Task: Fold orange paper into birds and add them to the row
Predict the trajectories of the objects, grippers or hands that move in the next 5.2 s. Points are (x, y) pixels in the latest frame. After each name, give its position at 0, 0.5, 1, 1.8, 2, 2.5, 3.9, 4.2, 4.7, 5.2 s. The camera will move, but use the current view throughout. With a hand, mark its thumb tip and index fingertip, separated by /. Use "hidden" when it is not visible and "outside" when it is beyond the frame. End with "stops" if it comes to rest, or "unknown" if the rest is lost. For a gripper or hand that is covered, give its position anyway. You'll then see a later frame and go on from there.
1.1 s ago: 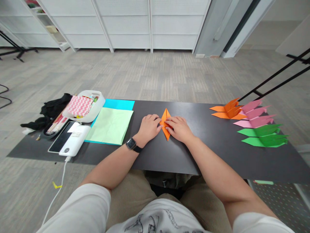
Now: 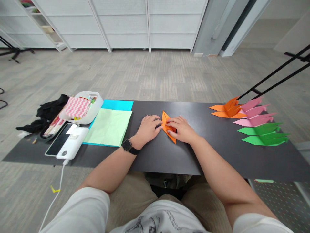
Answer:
left hand: (162, 127)/(163, 124) (161, 126)/(162, 122) (159, 126)/(160, 120) (160, 122)/(158, 110) (161, 120)/(161, 113) (163, 131)/(164, 126) (164, 141)/(168, 125) (167, 133)/(168, 125) (165, 129)/(166, 128) (165, 129)/(164, 130)
right hand: (168, 131)/(165, 127) (167, 132)/(165, 128) (167, 134)/(165, 130) (166, 132)/(164, 129) (169, 126)/(166, 125) (169, 126)/(166, 122) (175, 126)/(171, 125) (178, 124)/(171, 121) (169, 129)/(167, 129) (170, 128)/(170, 129)

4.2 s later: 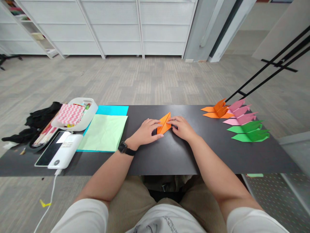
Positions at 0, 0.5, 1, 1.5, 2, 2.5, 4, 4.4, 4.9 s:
left hand: (162, 135)/(163, 127) (160, 132)/(162, 130) (160, 132)/(160, 133) (160, 130)/(159, 131) (159, 130)/(160, 130) (160, 130)/(161, 131) (161, 131)/(161, 131) (157, 131)/(161, 129) (156, 131)/(161, 129)
right hand: (173, 126)/(166, 124) (164, 131)/(163, 131) (166, 130)/(165, 131) (166, 129)/(166, 131) (165, 129)/(166, 131) (165, 129)/(167, 131) (164, 130)/(162, 125) (165, 130)/(162, 126) (167, 130)/(164, 125)

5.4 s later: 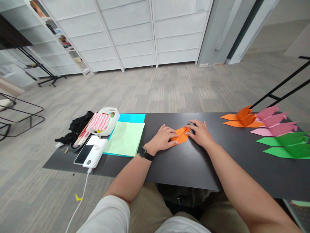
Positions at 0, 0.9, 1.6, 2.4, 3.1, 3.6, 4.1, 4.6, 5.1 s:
left hand: (177, 142)/(179, 138) (178, 138)/(179, 136) (177, 140)/(179, 138) (176, 137)/(177, 138) (174, 137)/(178, 139) (174, 138)/(179, 139) (172, 138)/(179, 141) stops
right hand: (186, 132)/(184, 128) (182, 134)/(180, 133) (183, 137)/(178, 134) (182, 137)/(182, 138) (182, 137)/(184, 137) (182, 136)/(183, 133) (181, 137)/(182, 133) (186, 135)/(187, 131) (183, 136)/(181, 132)

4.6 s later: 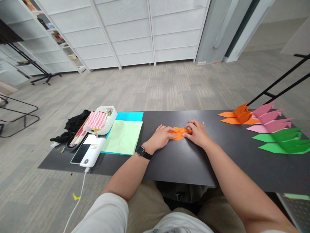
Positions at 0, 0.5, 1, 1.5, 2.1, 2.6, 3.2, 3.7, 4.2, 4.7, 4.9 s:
left hand: (170, 136)/(177, 139) (170, 137)/(177, 139) (168, 141)/(173, 141) (173, 136)/(175, 135) (176, 139)/(178, 137) (177, 141)/(177, 135) (170, 130)/(172, 130) (176, 132)/(176, 127) (176, 133)/(175, 126) (173, 137)/(176, 128) (175, 138)/(178, 128)
right hand: (184, 133)/(185, 129) (181, 134)/(179, 130) (180, 135)/(179, 131) (180, 135)/(178, 130) (181, 134)/(178, 130) (184, 135)/(181, 135) (183, 132)/(182, 125) (181, 131)/(182, 122) (181, 131)/(182, 122) (184, 131)/(183, 126) (182, 134)/(179, 131)

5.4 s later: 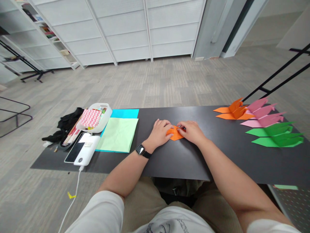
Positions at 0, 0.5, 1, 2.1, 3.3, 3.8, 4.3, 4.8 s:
partly folded orange origami paper: (175, 133) (175, 132) (174, 131) (174, 130) (176, 130) (174, 130) (173, 130) (172, 124)
left hand: (172, 134)/(173, 129) (172, 132)/(174, 132) (173, 137)/(173, 136) (171, 133)/(171, 134) (168, 133)/(174, 136) (166, 135)/(173, 137) (161, 135)/(167, 137) (172, 137)/(177, 135)
right hand: (179, 130)/(177, 128) (179, 131)/(175, 131) (179, 131)/(175, 133) (177, 133)/(178, 134) (183, 131)/(182, 125) (178, 133)/(175, 129) (179, 133)/(175, 129) (177, 129)/(176, 125)

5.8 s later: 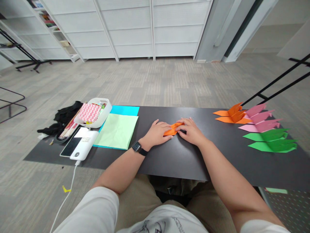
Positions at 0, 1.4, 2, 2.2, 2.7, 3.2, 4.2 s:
right hand: (179, 132)/(176, 132) (176, 132)/(176, 133) (176, 133)/(176, 131) (175, 132)/(174, 128) (174, 132)/(173, 126) (180, 132)/(181, 124) unknown

